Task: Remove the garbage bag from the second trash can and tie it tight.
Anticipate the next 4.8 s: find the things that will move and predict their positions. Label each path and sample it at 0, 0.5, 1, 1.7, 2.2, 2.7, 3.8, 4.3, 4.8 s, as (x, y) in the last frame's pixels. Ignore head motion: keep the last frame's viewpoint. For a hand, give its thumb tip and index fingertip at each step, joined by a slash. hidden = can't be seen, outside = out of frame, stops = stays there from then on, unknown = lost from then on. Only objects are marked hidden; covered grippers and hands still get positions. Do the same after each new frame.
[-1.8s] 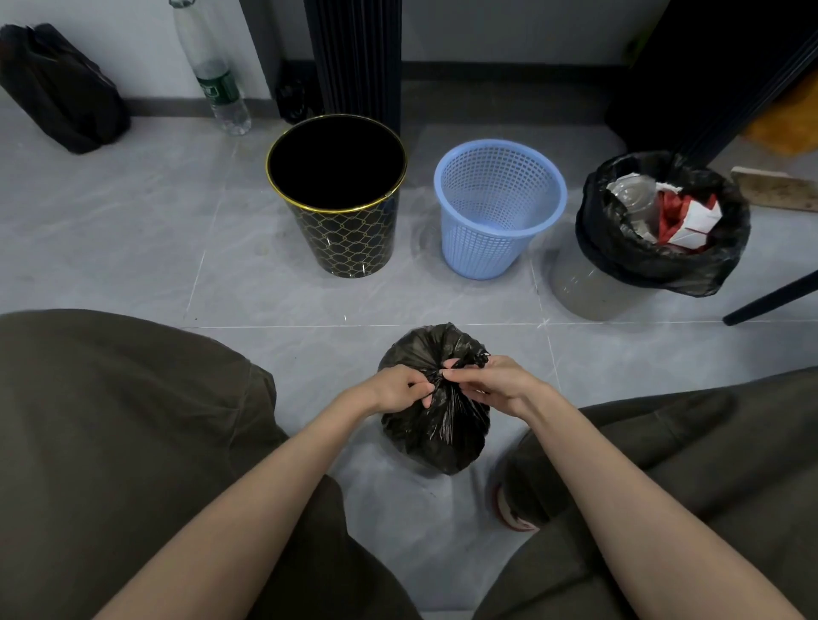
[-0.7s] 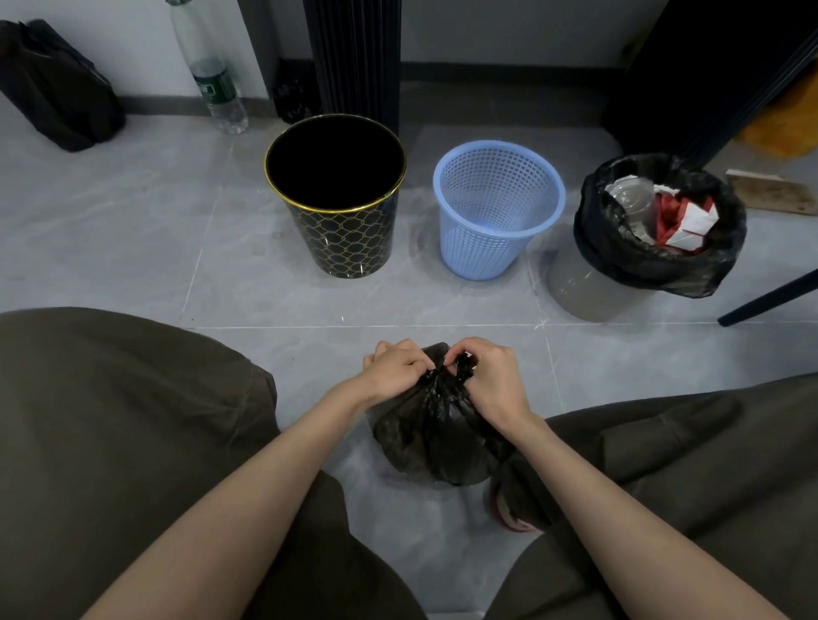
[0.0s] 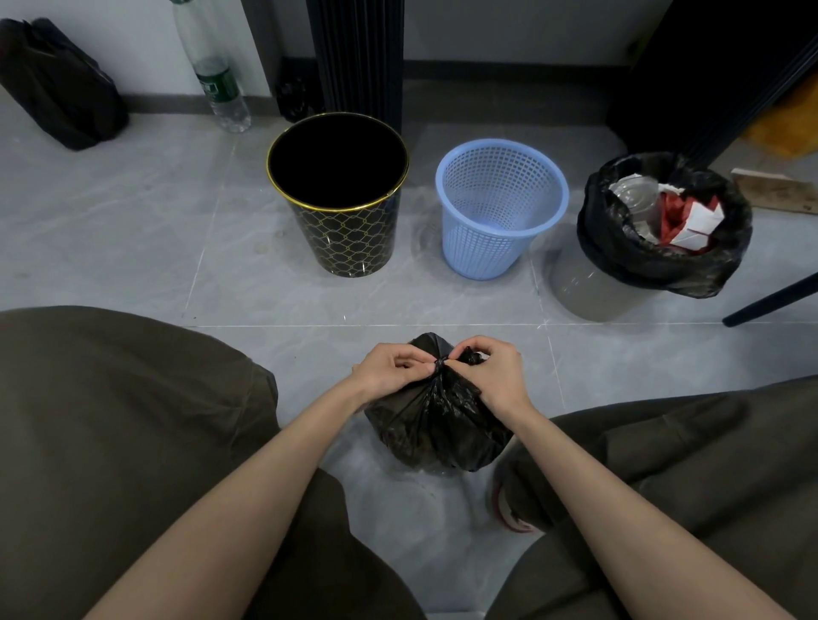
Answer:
small knotted black garbage bag: (437, 407) (432, 399) (435, 398) (442, 445) (443, 416) (448, 400) (361, 214) outside hidden
left hand: (439, 370)/(441, 365) (411, 364)/(419, 372) (403, 372)/(412, 382) (400, 426)/(408, 396) (423, 458)/(433, 410) (419, 404)/(420, 400) (319, 193)/(322, 189) outside unknown
right hand: (446, 363)/(451, 360) (443, 372)/(444, 365) (466, 370)/(461, 362) (459, 490)/(435, 416) (461, 413)/(453, 369) (437, 429)/(447, 407) (365, 211)/(363, 207) outside unknown

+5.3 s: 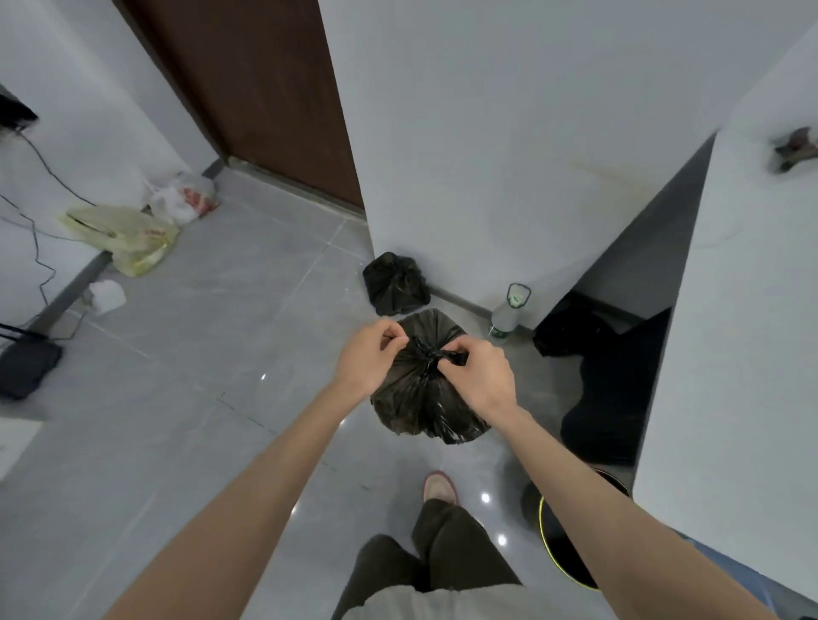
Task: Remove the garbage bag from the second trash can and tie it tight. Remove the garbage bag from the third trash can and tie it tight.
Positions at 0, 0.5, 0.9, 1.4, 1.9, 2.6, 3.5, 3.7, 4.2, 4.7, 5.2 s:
small knotted black garbage bag: (429, 378) (442, 311) (454, 317) stops
left hand: (405, 339)/(404, 338) (403, 265)/(411, 258) (422, 271)/(429, 266) (433, 305)/(438, 301) (435, 309)/(437, 304) (440, 251)/(447, 247) (447, 438)/(479, 423) outside outside outside outside
right hand: (443, 360)/(438, 354) (455, 280)/(460, 280) (464, 288)/(470, 292) (456, 299)/(457, 302) (455, 302)/(458, 303) (464, 267)/(467, 264) (497, 532)/(513, 511) outside outside outside outside

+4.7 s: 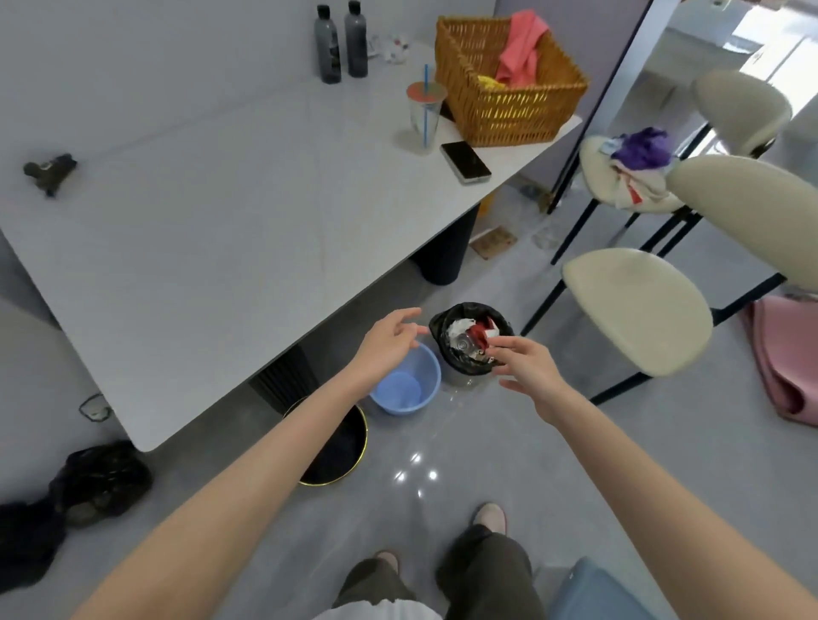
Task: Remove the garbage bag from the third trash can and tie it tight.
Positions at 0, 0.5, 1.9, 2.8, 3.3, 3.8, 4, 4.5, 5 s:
black garbage bag with red and white trash: (470, 337) (470, 337) (476, 354) (482, 386) (484, 386) (492, 393) (490, 393) (487, 393) (481, 389)
gray-beige plastic trash can: (468, 359) (468, 359) (476, 380) (501, 417) (510, 421) stops
left hand: (413, 323)/(421, 307) (446, 327)/(445, 316) (438, 405)/(436, 396) (472, 418)/(474, 416) (468, 420)/(470, 418) (484, 423)/(483, 422) (480, 422)/(479, 422) (464, 419)/(466, 415) (472, 409)/(474, 411)
right hand: (493, 350)/(486, 342) (505, 326)/(494, 321) (478, 389)/(478, 388) (513, 419)/(505, 415) (515, 419)/(506, 415) (504, 440)/(502, 428) (514, 422)/(513, 415) (541, 387)/(537, 389) (522, 379)/(525, 387)

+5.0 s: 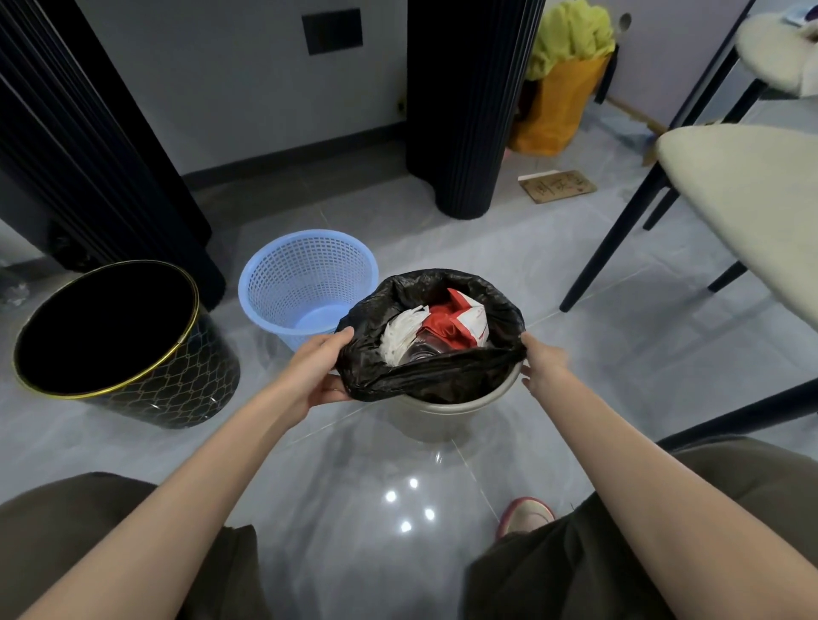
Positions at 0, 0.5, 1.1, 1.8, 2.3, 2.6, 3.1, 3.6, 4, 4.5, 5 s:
black garbage bag with red and white trash: (435, 336) (428, 333) (419, 334) (418, 335) (419, 347) (424, 359) (435, 348) (432, 341) (435, 294) (434, 308) (442, 355)
left hand: (357, 328)/(366, 338) (348, 332)/(358, 326) (339, 319)/(344, 320) (357, 276)/(356, 285) (365, 296)/(378, 293) (436, 382)/(402, 343) (375, 351)/(370, 332) (377, 316)/(384, 330) (375, 256)/(387, 272) (372, 280)/(389, 279) (389, 320)/(410, 307)
right hand: (517, 334)/(519, 349) (512, 275)/(498, 280) (439, 297)/(473, 284) (446, 254)/(447, 259) (446, 279)/(438, 285) (451, 331)/(453, 319) (473, 334)/(463, 293) (491, 303)/(474, 291) (506, 266)/(482, 248) (507, 280)/(485, 261) (467, 329)/(448, 326)

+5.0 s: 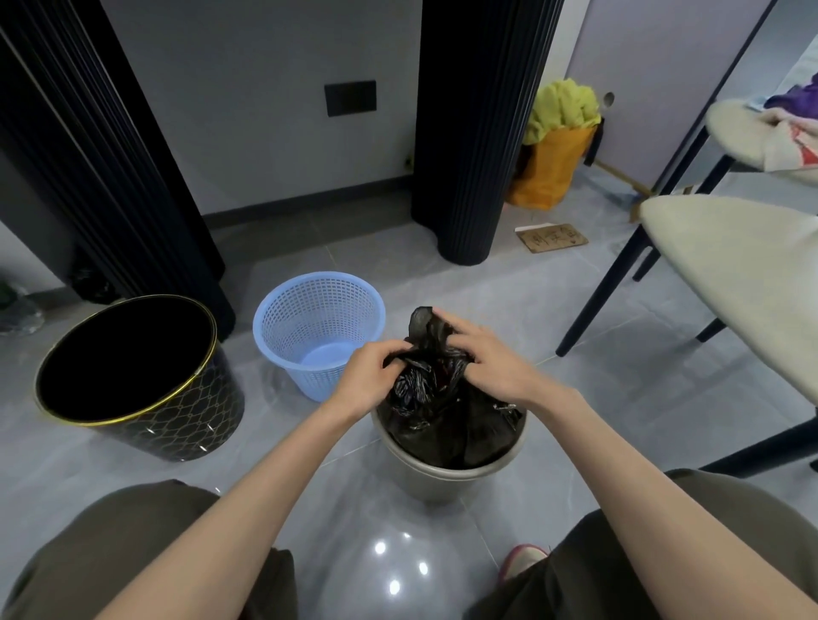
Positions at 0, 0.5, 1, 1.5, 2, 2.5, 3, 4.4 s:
black garbage bag with red and white trash: (447, 394) (448, 413) (441, 418) (450, 399) (491, 323) (529, 285) (502, 315) (252, 529)
gray-beige plastic trash can: (449, 428) (449, 428) (449, 428) (449, 428) (455, 419) (439, 313) stops
left hand: (400, 360)/(419, 348) (412, 366)/(416, 365) (418, 353)/(417, 351) (387, 412)/(377, 422) (405, 410)/(404, 420) (420, 340)/(429, 337) (403, 304)/(407, 306) (175, 474)/(173, 481)
right hand: (471, 370)/(454, 366) (444, 375)/(437, 375) (420, 386)/(421, 386) (461, 347)/(454, 348) (546, 254)/(530, 264) (595, 210)/(581, 222) (549, 233)/(544, 250) (247, 475)/(265, 456)

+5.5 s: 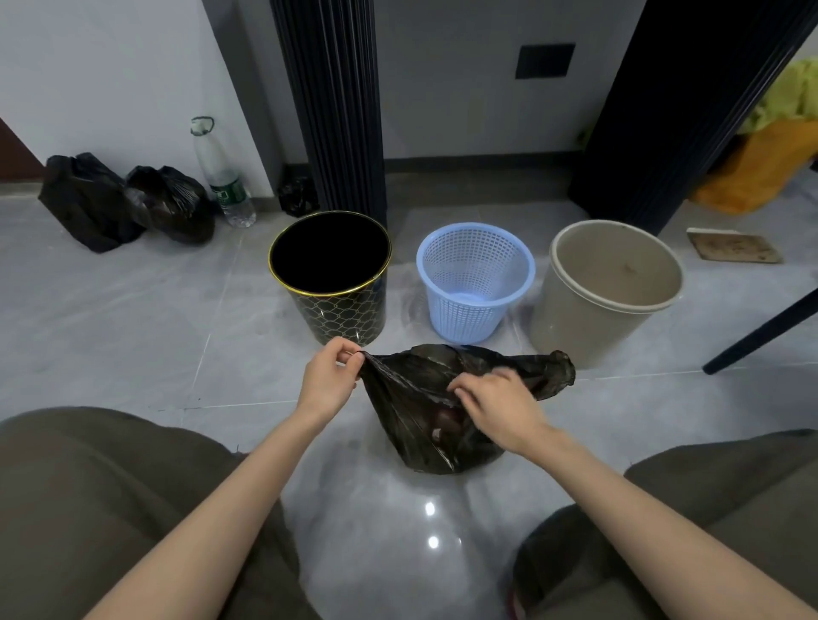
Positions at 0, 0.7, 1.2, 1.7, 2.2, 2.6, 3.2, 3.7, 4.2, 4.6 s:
left hand: (358, 352)/(363, 352) (404, 387)/(383, 369) (354, 369)/(353, 367) (355, 365)/(351, 365) (353, 360)/(351, 359) (363, 363)/(364, 360) (327, 353)/(332, 351) (368, 411)/(378, 362) (375, 378)/(389, 376) (390, 391)/(386, 410)
right hand: (459, 388)/(449, 386) (502, 416)/(497, 361) (518, 417)/(544, 350) (432, 400)/(464, 320) (398, 409)/(414, 345) (355, 396)/(369, 330) (387, 397)/(389, 392) (401, 404)/(392, 388) (401, 399)/(398, 392) (409, 401)/(402, 399)

